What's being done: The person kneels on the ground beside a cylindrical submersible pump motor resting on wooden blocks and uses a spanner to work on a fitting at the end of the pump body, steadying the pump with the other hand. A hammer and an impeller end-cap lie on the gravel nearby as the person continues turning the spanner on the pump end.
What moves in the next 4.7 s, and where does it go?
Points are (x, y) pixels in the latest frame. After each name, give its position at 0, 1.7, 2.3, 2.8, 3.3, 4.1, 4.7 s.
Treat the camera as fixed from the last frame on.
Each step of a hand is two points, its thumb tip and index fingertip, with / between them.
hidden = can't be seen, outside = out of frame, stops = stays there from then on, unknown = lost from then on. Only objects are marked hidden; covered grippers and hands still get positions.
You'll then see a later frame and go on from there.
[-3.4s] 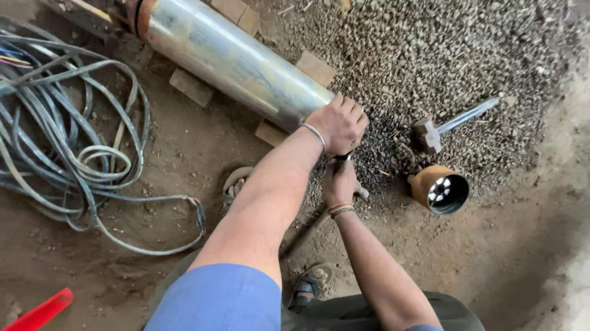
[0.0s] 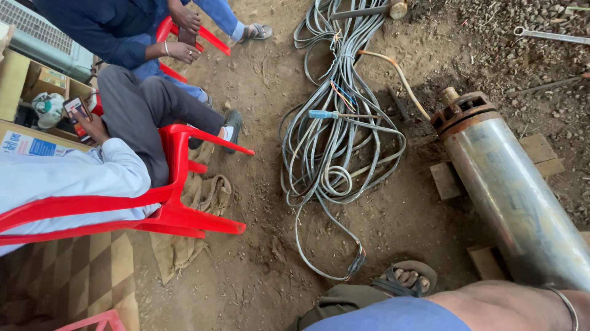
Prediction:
cylindrical steel pump motor: hidden (523, 201) (509, 191) (514, 196) (508, 196) stops

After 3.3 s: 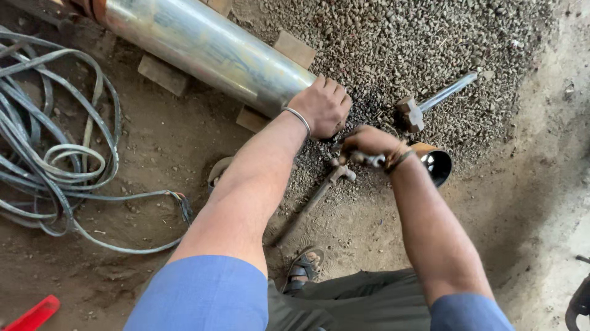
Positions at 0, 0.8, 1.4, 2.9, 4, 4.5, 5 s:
cylindrical steel pump motor: (203, 46) (206, 51) (204, 48) (217, 36) hidden (202, 30) (208, 35)
small steel spanner: (362, 159) (352, 160) (342, 154) (355, 138) hidden (347, 136) (361, 144)
right hand: (344, 145)/(339, 150) (339, 145)/(333, 150) (340, 138)/(336, 142) (338, 122)/(337, 122) unknown

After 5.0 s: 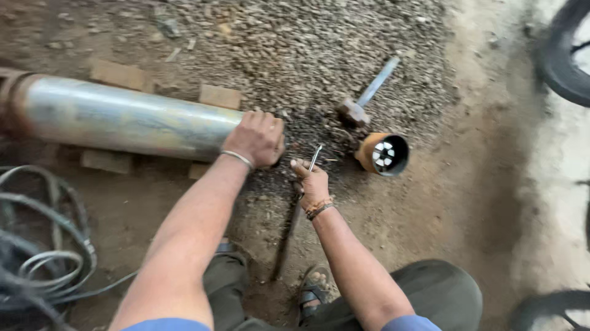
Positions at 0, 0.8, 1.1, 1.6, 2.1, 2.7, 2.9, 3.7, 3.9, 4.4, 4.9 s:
cylindrical steel pump motor: (129, 120) (141, 115) (137, 124) (144, 119) (160, 119) (144, 122) (149, 123) (142, 123) (150, 124) (141, 122) (145, 124)
small steel spanner: (312, 165) (329, 175) (328, 183) (327, 198) (327, 198) (327, 198) (327, 198) (327, 198) (327, 198) (327, 198) (336, 188)
left hand: (281, 138)/(274, 129) (283, 141)/(273, 131) (216, 156)/(215, 142) (126, 136)/(145, 117) (137, 114)/(159, 91) (140, 138)/(142, 118) (150, 137)/(161, 119) (145, 150)/(158, 131) (143, 162)/(155, 155) (225, 123)/(211, 110) (224, 121)/(207, 111)
right hand: (296, 157)/(299, 156) (317, 180)/(327, 187) (316, 172)/(327, 166) (154, 168)/(150, 101) (134, 154)/(122, 89) (141, 142)/(137, 82) (139, 149)/(130, 85) (133, 146)/(133, 96) (168, 177)/(174, 173) (337, 198)/(343, 193) (331, 191)/(338, 190)

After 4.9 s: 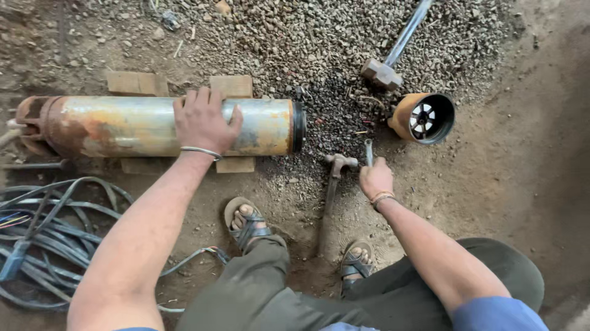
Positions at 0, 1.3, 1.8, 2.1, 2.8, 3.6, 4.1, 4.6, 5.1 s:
small steel spanner: (370, 158) (317, 158) (307, 158) (323, 168) (310, 168) (317, 155) (311, 142) hidden hidden
left hand: (236, 109)/(218, 101) (290, 158)/(308, 138) (294, 153)/(311, 137) (290, 155)/(310, 136) (290, 159)/(316, 124) (289, 156)/(303, 99) (290, 156)/(302, 100) (305, 148)/(302, 95) (305, 152)/(303, 97)
right hand: (364, 163)/(371, 161) (311, 164)/(315, 165) (291, 144)/(328, 94) (316, 151)/(335, 108) (302, 170)/(313, 160) (310, 170)/(314, 178) (303, 153)/(307, 147) (307, 152)/(308, 148) (298, 155)/(301, 156)

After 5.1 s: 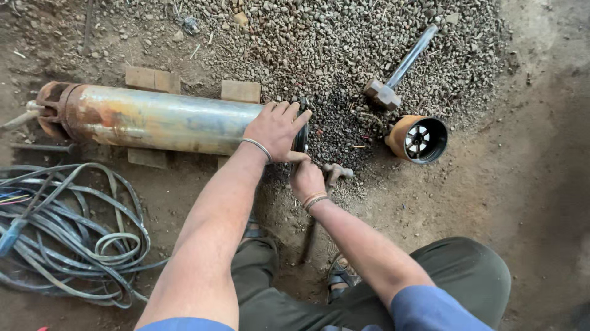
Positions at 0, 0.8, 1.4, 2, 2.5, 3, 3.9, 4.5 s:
cylindrical steel pump motor: (173, 122) (174, 122) (169, 122) stops
left hand: (304, 162)/(307, 111) (300, 166)/(316, 139) (298, 165)/(317, 136) (306, 158)/(307, 104) (304, 163)/(307, 110) (309, 137)/(302, 111) (306, 132)/(297, 119) (304, 132)/(295, 121)
right hand: (297, 163)/(300, 165) (312, 167)/(333, 184) (315, 178)/(322, 179) (304, 156)/(310, 158) (310, 155)/(312, 163) (323, 167)/(320, 171) (300, 169)/(306, 160) (302, 165)/(300, 166)

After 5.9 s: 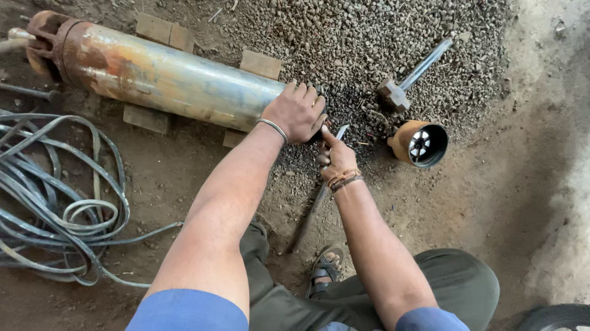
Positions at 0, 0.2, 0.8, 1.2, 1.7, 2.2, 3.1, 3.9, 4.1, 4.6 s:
cylindrical steel pump motor: (177, 83) (177, 82) (177, 83) (178, 81) (179, 83) (177, 78) (187, 82) (185, 82) (189, 83) (192, 85)
small steel spanner: (337, 139) (342, 139) (341, 140) (340, 141) (338, 140) (341, 135) (331, 123) (328, 154) (327, 162) (313, 148)
right hand: (326, 129)/(327, 137) (325, 129)/(327, 138) (325, 130)/(325, 136) (326, 131)/(327, 138) (326, 130)/(327, 138) (325, 130)/(326, 137) (321, 126)/(328, 120) (406, 144)/(399, 146) (330, 164)/(327, 163) (314, 161)/(310, 161)

